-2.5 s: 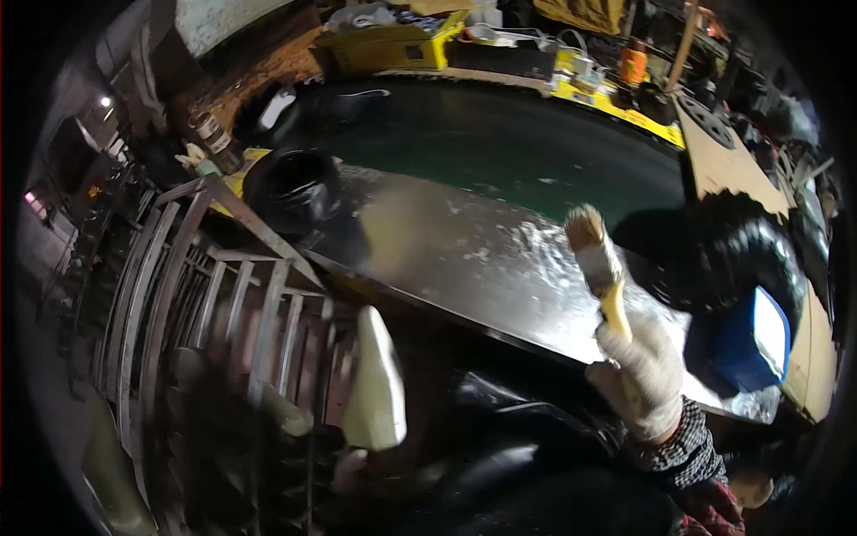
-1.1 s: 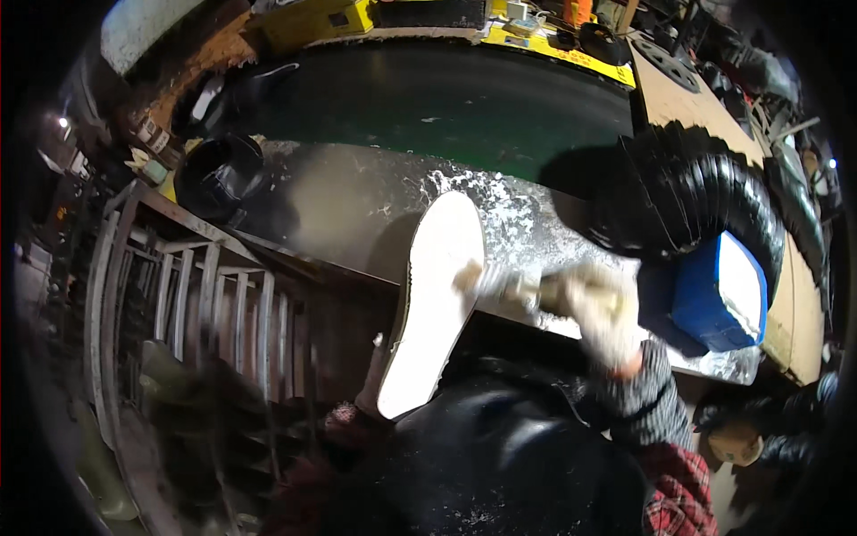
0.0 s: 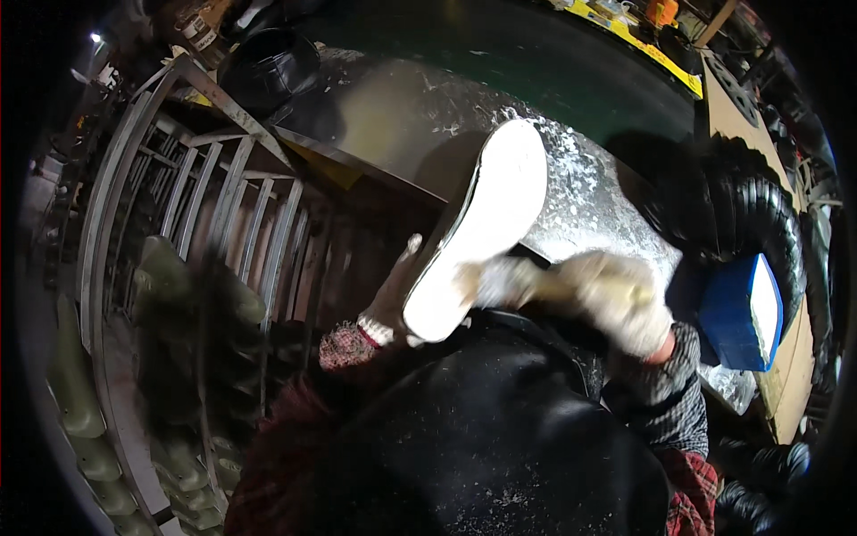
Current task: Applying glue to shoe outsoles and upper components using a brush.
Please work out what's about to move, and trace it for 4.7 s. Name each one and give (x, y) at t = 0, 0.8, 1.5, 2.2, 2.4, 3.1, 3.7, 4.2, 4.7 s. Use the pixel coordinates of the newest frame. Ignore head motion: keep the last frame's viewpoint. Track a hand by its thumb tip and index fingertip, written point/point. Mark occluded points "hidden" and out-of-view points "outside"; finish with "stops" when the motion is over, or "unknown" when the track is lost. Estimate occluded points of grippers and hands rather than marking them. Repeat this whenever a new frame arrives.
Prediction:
wooden-handled glue brush: (542, 284) (517, 218) (609, 267) (785, 369) (757, 354) (636, 130) (626, 319) (591, 286) (627, 261)
green shoe last with white sole: (479, 228) (441, 160) outside stops
black rubber shoe upper: (270, 70) (270, 70) (281, 57) (509, 171) (509, 196) (517, 203) (535, 163) (479, 144) outside
left hand: (411, 232)/(473, 252) (399, 154)/(433, 165) (238, 28)/(238, 31) (514, 199)/(507, 209) (523, 224)/(510, 245) (505, 225)/(509, 233) (518, 176)/(530, 192) (474, 165)/(483, 151) (445, 55)/(458, 61)
right hand: (596, 282)/(576, 269) (556, 250)/(540, 213) (620, 296)/(623, 277) (786, 376)/(789, 370) (766, 381)/(765, 372) (650, 175)/(650, 136) (682, 323)/(674, 300) (617, 312)/(608, 296) (656, 283)/(651, 269)

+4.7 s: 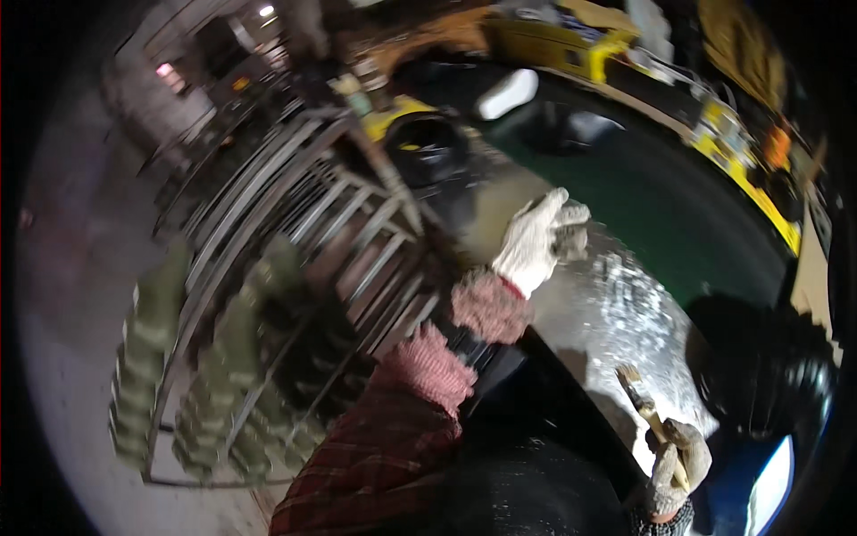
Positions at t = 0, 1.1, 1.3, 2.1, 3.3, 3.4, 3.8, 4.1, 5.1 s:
wooden-handled glue brush: (651, 418) (587, 434) (578, 432) (780, 476) (551, 419) (553, 402) (559, 383) (534, 446) (586, 312)
green shoe last with white sole: (145, 342) (145, 342) (130, 345) (209, 233) (527, 351) (530, 350) (537, 341) (541, 339) (525, 312)
left hand: (556, 196)/(567, 200) (105, 364)/(102, 364) (123, 335)/(118, 326) (206, 353)/(240, 263) (466, 357)/(506, 373) (467, 354)/(509, 373) (470, 344)/(513, 366) (471, 342)/(510, 354) (471, 305)/(507, 318)
right hand: (666, 444)/(671, 429) (613, 446)/(614, 439) (604, 450)/(602, 439) unknown

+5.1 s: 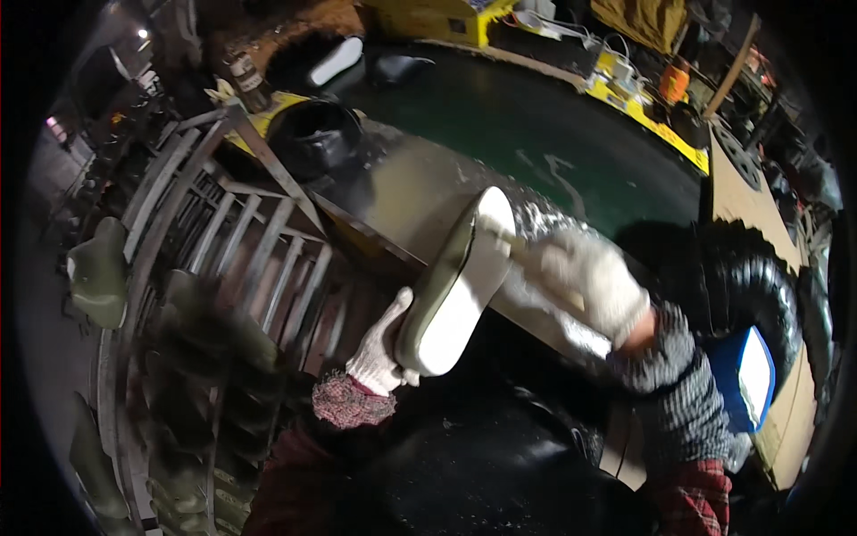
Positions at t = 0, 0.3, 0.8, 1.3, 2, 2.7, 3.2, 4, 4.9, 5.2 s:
wooden-handled glue brush: (533, 263) (555, 294) (615, 346) (763, 395) (665, 270) (551, 409) (691, 289) (599, 353) (766, 398) (765, 415)
green shoe last with white sole: (455, 281) (440, 144) (386, 69) stops
green shoe last with white sole: (98, 275) (98, 275) (98, 275) (98, 275) (98, 275) (98, 275) (98, 275) (98, 275) (497, 265) (475, 303)
black rubber shoe upper: (313, 137) (313, 137) (301, 87) (522, 259) (510, 293) (532, 254) (496, 275) (458, 91) stops
left hand: (402, 287)/(443, 291) (394, 170)/(406, 171) (275, 94)/(277, 73) (530, 293)/(542, 290) (515, 324)/(525, 305) (504, 273)/(517, 280) (509, 301)/(512, 288) (209, 238)/(214, 202) (415, 281)/(461, 276) (413, 329)/(472, 362)
right hand: (546, 285)/(536, 260) (571, 331)/(567, 301) (627, 374)/(631, 360) (778, 393)/(773, 392) (666, 297)/(667, 276) (569, 423)/(556, 396) (701, 325)/(694, 305) (622, 358)/(618, 352) (777, 400)/(774, 396) (780, 419)/(775, 415)

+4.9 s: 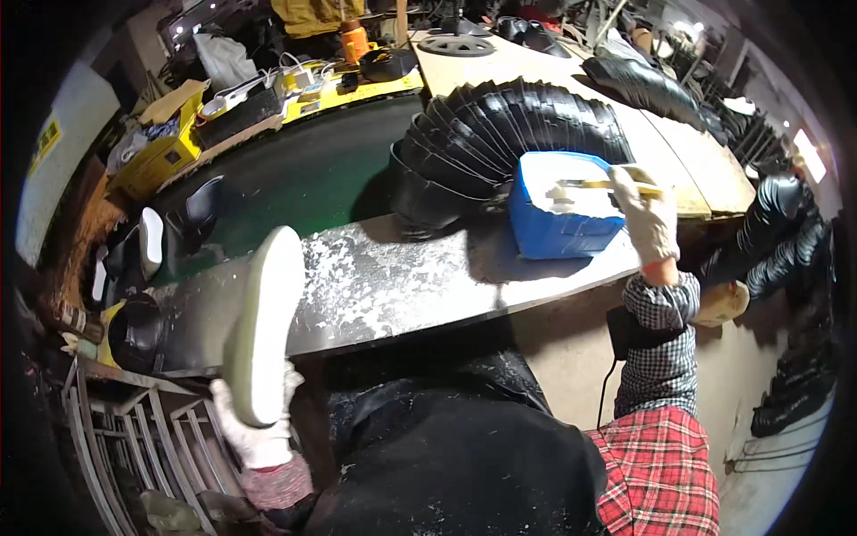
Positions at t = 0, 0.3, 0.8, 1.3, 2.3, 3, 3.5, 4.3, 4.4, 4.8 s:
wooden-handled glue brush: (603, 186) (615, 199) (302, 269) (263, 394) (311, 309) (337, 311) (384, 318) (632, 201) (615, 215) (289, 251)
green shoe last with white sole: (265, 326) (279, 362) (293, 374) (317, 356) (314, 372) (174, 221) stops
black rubber shoe upper: (137, 332) (137, 332) (137, 332) (137, 332) (137, 332) (137, 332) (118, 311) (202, 278) (221, 305) (299, 341)
left hand: (213, 384)/(247, 355) (253, 413)/(309, 403) (286, 416)/(320, 405) (304, 413)/(308, 386) (282, 417)/(306, 396) (162, 314)/(143, 307) (126, 331)/(113, 323) (212, 327)/(205, 306) (220, 347)/(222, 331) (292, 361)/(289, 352)
right hand: (614, 176)/(612, 175) (637, 184)/(629, 187) (306, 275)/(309, 277) (267, 371)/(272, 364) (346, 320)/(319, 309) (354, 332)/(336, 311) (387, 335)/(374, 309) (633, 198)/(633, 199) (631, 212)/(630, 211) (324, 242)/(319, 225)

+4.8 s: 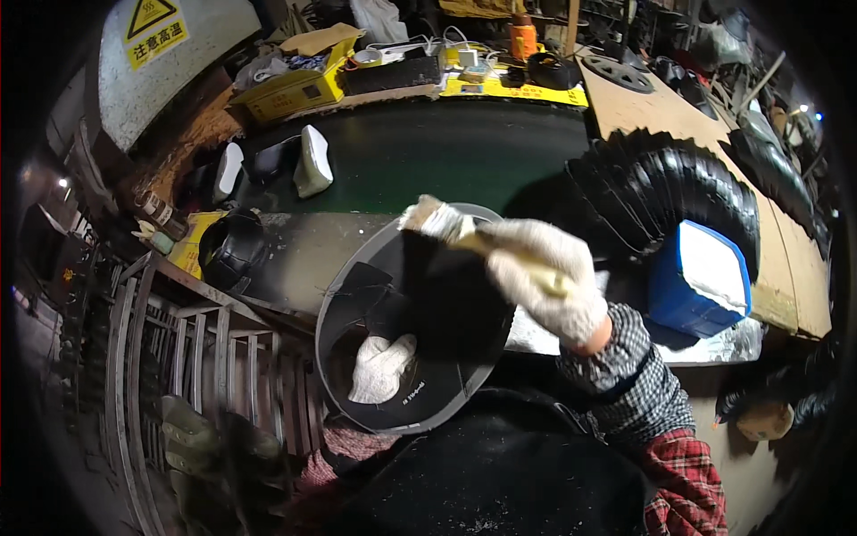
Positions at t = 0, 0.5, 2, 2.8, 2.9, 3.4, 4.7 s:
wooden-handled glue brush: (475, 241) (363, 279) (549, 325) (505, 373) (546, 353) (748, 279) (410, 379)
green shoe last with white sole: hidden hidden hidden hidden hidden (426, 322) (420, 344)
black rubber shoe upper: (415, 319) (417, 291) (316, 161) stops
left hand: (408, 339)/(409, 329) (397, 333)/(399, 325) (322, 230)/(316, 218) unknown
right hand: (520, 248)/(515, 226) (369, 323)/(365, 271) (570, 336)/(569, 322) (535, 371)/(525, 356) (568, 351)/(560, 344) (761, 280)/(758, 273) (425, 376)/(433, 360)

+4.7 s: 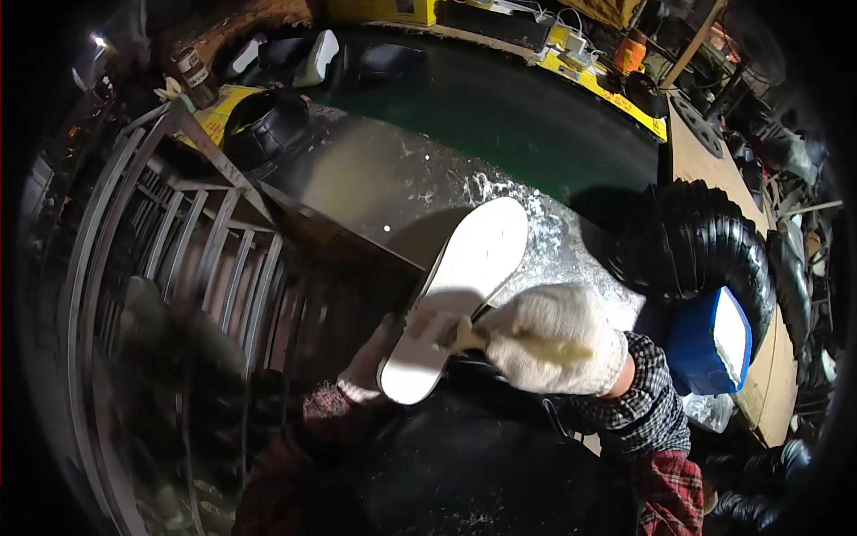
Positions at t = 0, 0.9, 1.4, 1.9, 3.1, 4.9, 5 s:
wooden-handled glue brush: (471, 338) (589, 218) (471, 316) (589, 293) (739, 389) (658, 282) (624, 310)
green shoe last with white sole: (455, 297) (440, 297) (421, 224) (430, 61) stops
black rubber shoe upper: (266, 129) (266, 129) (266, 129) (274, 124) (431, 176) (488, 256) (482, 253)
left hand: (381, 311)/(432, 316) (373, 309)/(425, 314) (356, 236)/(395, 233) (288, 146)/(257, 106) (414, 218)/(419, 191) (438, 266)/(449, 269) (423, 273)/(438, 259)
right hand: (495, 340)/(501, 325) (605, 232)/(599, 213) (493, 356)/(476, 336) (591, 325)/(598, 301) (742, 397)/(747, 393) (662, 306)/(670, 285) (628, 324)/(641, 302)

